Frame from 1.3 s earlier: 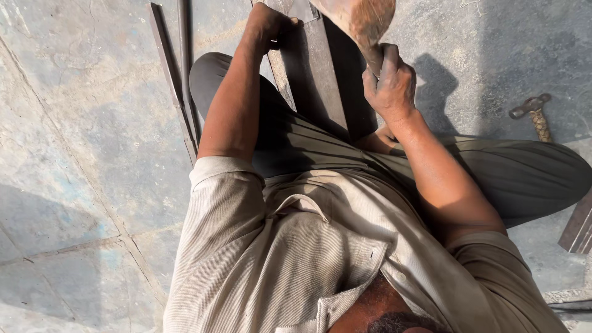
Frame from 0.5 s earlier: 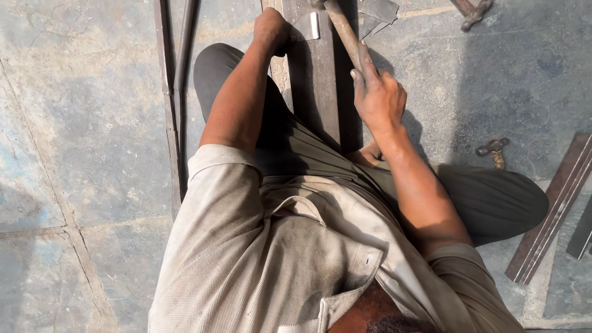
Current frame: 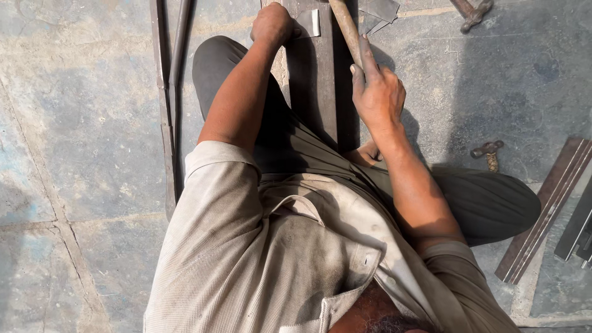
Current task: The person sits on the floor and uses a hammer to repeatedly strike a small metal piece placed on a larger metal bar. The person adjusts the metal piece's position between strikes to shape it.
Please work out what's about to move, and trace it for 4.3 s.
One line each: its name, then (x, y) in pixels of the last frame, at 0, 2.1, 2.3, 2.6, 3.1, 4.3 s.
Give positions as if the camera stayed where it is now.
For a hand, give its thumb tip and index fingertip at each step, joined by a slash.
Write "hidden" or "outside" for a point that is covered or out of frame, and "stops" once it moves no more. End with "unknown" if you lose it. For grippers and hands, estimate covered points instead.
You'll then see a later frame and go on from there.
wooden mallet: (344, 23) (348, 46) (401, 86) (368, 36) (438, 114) (444, 109)
small sheet metal piece: (307, 23) hidden (304, 44) (306, 31) (335, 31) (426, 25)
right hand: (351, 64)/(363, 27) (353, 96)/(369, 65) (361, 106)/(385, 83) (363, 83)/(382, 56) (444, 124)/(449, 120) (451, 132)/(454, 132)

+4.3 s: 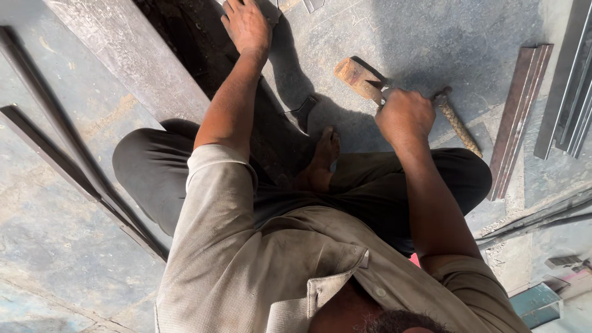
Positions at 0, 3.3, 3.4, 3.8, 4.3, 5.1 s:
wooden mallet: (372, 86) (325, 66) (252, 69) (353, 46) (317, 40) (352, 22)
small sheet metal piece: (268, 13) hidden hidden (190, 60) (187, 58) (198, 25)
right hand: (388, 110)/(392, 108) (288, 95)/(295, 93) (264, 112)/(270, 101) (337, 28)/(340, 44) (296, 52)/(303, 43) (332, 50)/(346, 49)

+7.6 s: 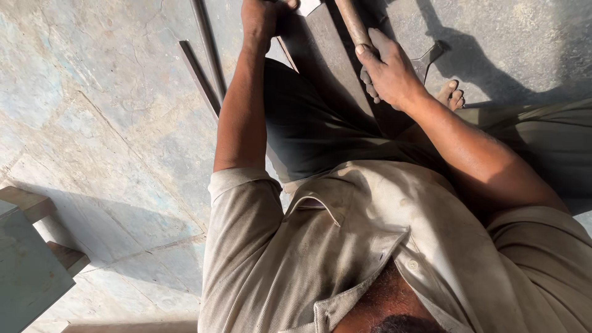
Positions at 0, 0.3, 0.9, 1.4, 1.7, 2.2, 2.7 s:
wooden mallet: (348, 14) (373, 9) outside (377, 2) outside (362, 8) (345, 14)
small sheet metal piece: (308, 6) (306, 1) outside outside outside outside outside
left hand: outside (288, 3)/(279, 5) outside outside outside outside outside
right hand: (360, 41)/(362, 45) (414, 15)/(411, 26) (384, 41)/(393, 35) (363, 48)/(385, 30) (366, 44)/(385, 30) (363, 52)/(380, 35) (357, 53)/(369, 14)

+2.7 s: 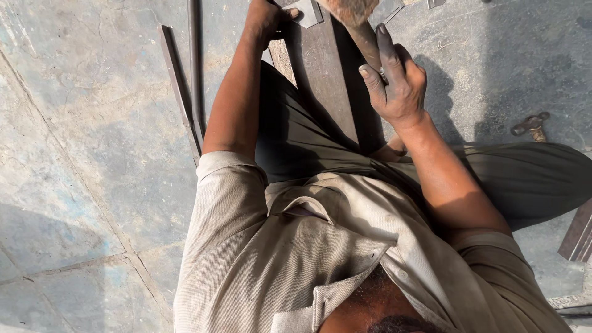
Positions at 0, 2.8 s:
wooden mallet: (362, 32) (348, 35)
left hand: (301, 9)/(291, 5) (302, 13)/(284, 20)
right hand: (363, 69)/(383, 36) (356, 72)/(370, 67)

